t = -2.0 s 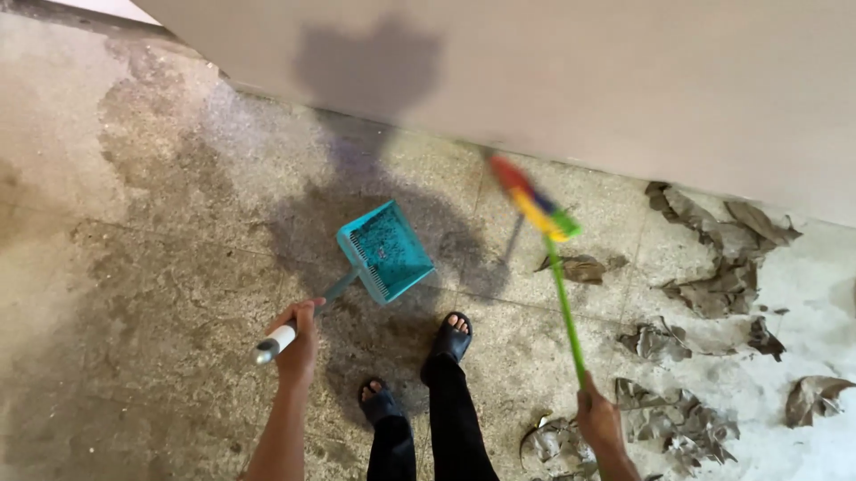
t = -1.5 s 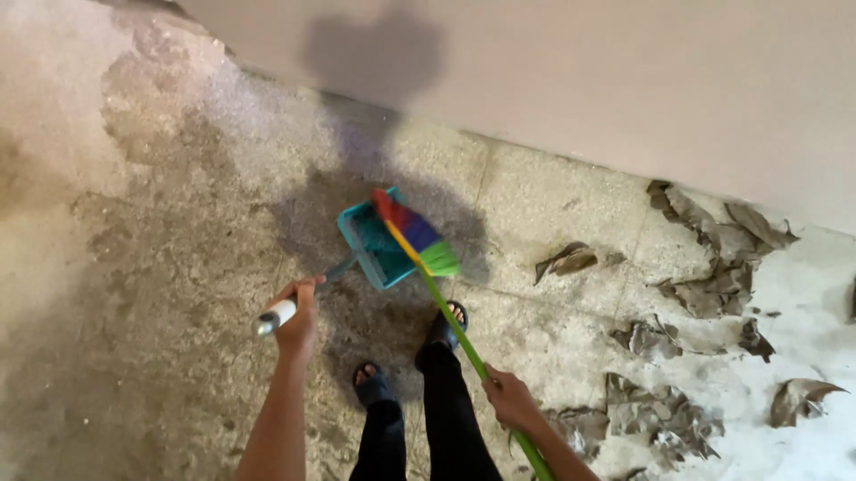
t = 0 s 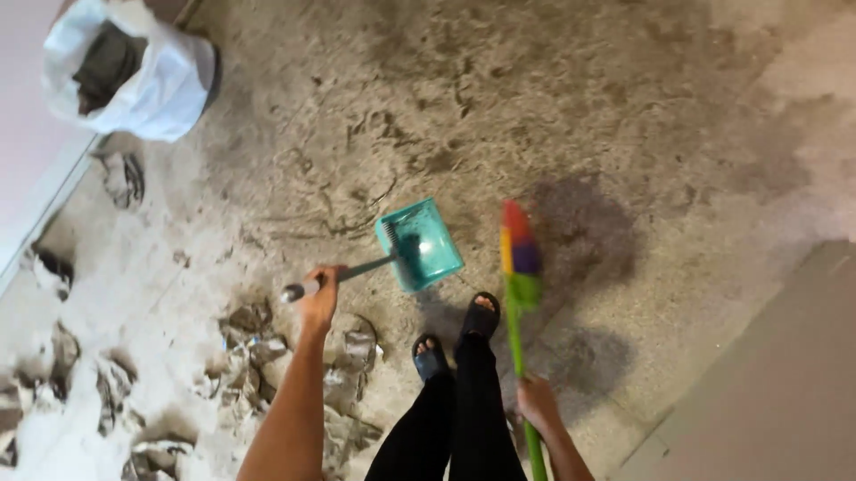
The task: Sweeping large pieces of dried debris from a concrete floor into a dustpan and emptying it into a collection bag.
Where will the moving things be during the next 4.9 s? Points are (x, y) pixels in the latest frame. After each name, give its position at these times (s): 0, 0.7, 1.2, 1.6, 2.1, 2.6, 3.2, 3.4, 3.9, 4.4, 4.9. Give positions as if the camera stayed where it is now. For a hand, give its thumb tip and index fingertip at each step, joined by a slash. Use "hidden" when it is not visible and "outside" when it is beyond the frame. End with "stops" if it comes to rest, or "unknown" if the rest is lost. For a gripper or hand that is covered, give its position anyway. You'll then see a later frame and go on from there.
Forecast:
multicolored broom with green handle: (511, 283) (456, 273) (529, 223) (447, 224) (402, 267) (472, 237) (426, 395) (293, 362) (342, 365) (316, 352) (256, 359)
teal long-handled dustpan: (417, 247) (370, 259) (372, 254) (364, 258) (348, 268) (326, 296) (211, 366) (206, 374) (191, 378) (146, 376) (123, 352)
left hand: (310, 274)/(338, 262) (313, 297)/(318, 309) (320, 309)/(329, 310) (321, 307)/(329, 313) (321, 305)/(329, 313) (269, 329)/(280, 326) (149, 383)/(150, 393) (142, 382)/(134, 403) (140, 384)/(138, 396) (71, 380)/(73, 396) (71, 365)/(76, 376)
right hand: (524, 383)/(520, 375) (507, 364)/(506, 370) (550, 342)/(557, 337) (541, 350)/(548, 337) (511, 351)/(507, 337) (556, 387)/(561, 361) outside/(437, 471) (335, 469)/(338, 453) (342, 467)/(355, 445) outside (282, 438)/(285, 427)

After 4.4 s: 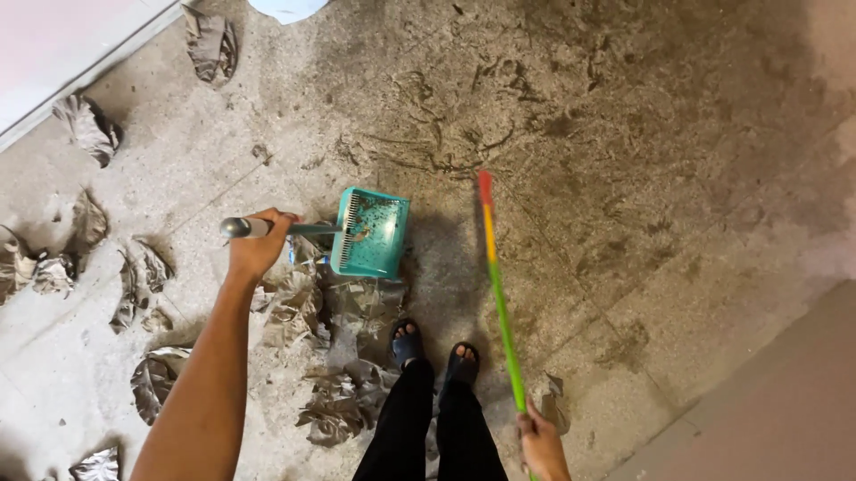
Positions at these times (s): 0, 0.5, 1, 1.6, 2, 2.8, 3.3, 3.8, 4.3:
multicolored broom with green handle: (492, 262) (416, 259) (453, 219) (354, 65) outside (203, 2) (157, 86) (188, 80) (131, 58)
teal long-handled dustpan: (369, 234) (329, 206) (314, 195) (268, 150) (183, 137) (111, 105) (120, 115) stops
left hand: (290, 217)/(293, 233) (271, 205)/(278, 218) (265, 195)/(270, 211) (151, 195)/(164, 197) (72, 200)/(80, 201) (18, 181)/(32, 179) (35, 197)/(38, 197) (47, 203)/(50, 204) (45, 203)/(46, 209)
right hand: (522, 416)/(525, 396) (444, 340)/(437, 333) (461, 341)/(469, 327) (442, 190)/(443, 191) (397, 75)/(408, 66) (309, 67)/(317, 60) (268, 104)/(281, 106) (273, 106)/(281, 106) (247, 76)/(240, 78)

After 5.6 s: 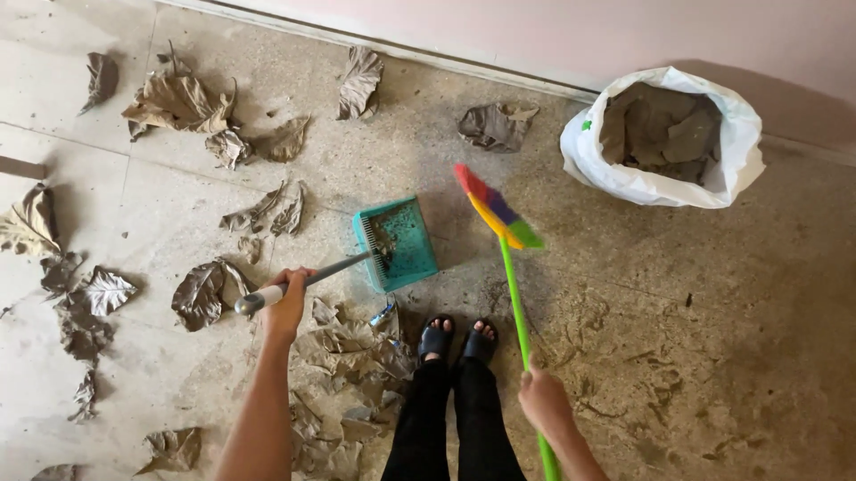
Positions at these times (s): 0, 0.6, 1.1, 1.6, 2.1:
multicolored broom with green handle: (502, 235) (485, 241) (426, 173) (459, 255) (463, 252)
teal long-handled dustpan: (395, 244) (394, 251) (354, 261) (341, 268) (346, 268)
left hand: (303, 270)/(315, 275) (303, 276)/(316, 278) (241, 309)/(246, 316) (239, 322)/(240, 333) (241, 309)/(242, 315)
right hand: (523, 375)/(528, 355) (493, 371)/(499, 353) (486, 324)/(488, 297) (551, 377)/(544, 347) (490, 362)/(493, 347)

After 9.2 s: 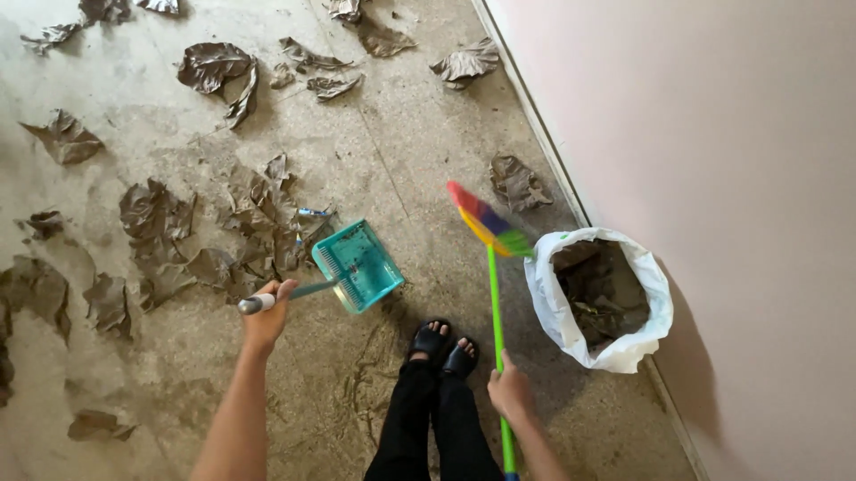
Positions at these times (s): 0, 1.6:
teal long-handled dustpan: (357, 267) (308, 278)

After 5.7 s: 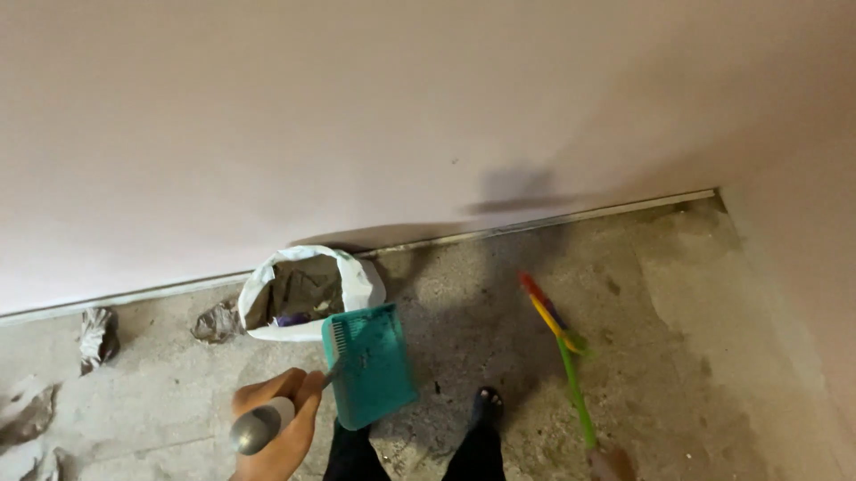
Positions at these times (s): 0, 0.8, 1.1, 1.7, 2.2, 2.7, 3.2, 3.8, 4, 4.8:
multicolored broom with green handle: (559, 334) (539, 268) (520, 288) (504, 295) (473, 301) (479, 300) (462, 300) (539, 308) (447, 348) (441, 332)
teal long-handled dustpan: (368, 365) (439, 326) (438, 329) (426, 341) (420, 340) (420, 343) (421, 344) (416, 353) (413, 356) (402, 363)
left hand: (317, 382)/(287, 416) (365, 380)/(371, 394) (361, 380)/(366, 396) (355, 401)/(357, 414) (356, 402)/(363, 410) (362, 397)/(367, 412) (360, 397)/(367, 409) (361, 396)/(371, 411) (358, 396)/(368, 409) (352, 409)/(355, 428)
right hand: (592, 456)/(596, 465) (538, 353)/(542, 355) (583, 409)/(583, 393) (568, 420)/(565, 398) (553, 396)/(542, 376) (556, 381)/(549, 368) (544, 384)/(534, 364) (570, 396)/(569, 400) (529, 437)/(524, 427) (553, 441)/(543, 428)

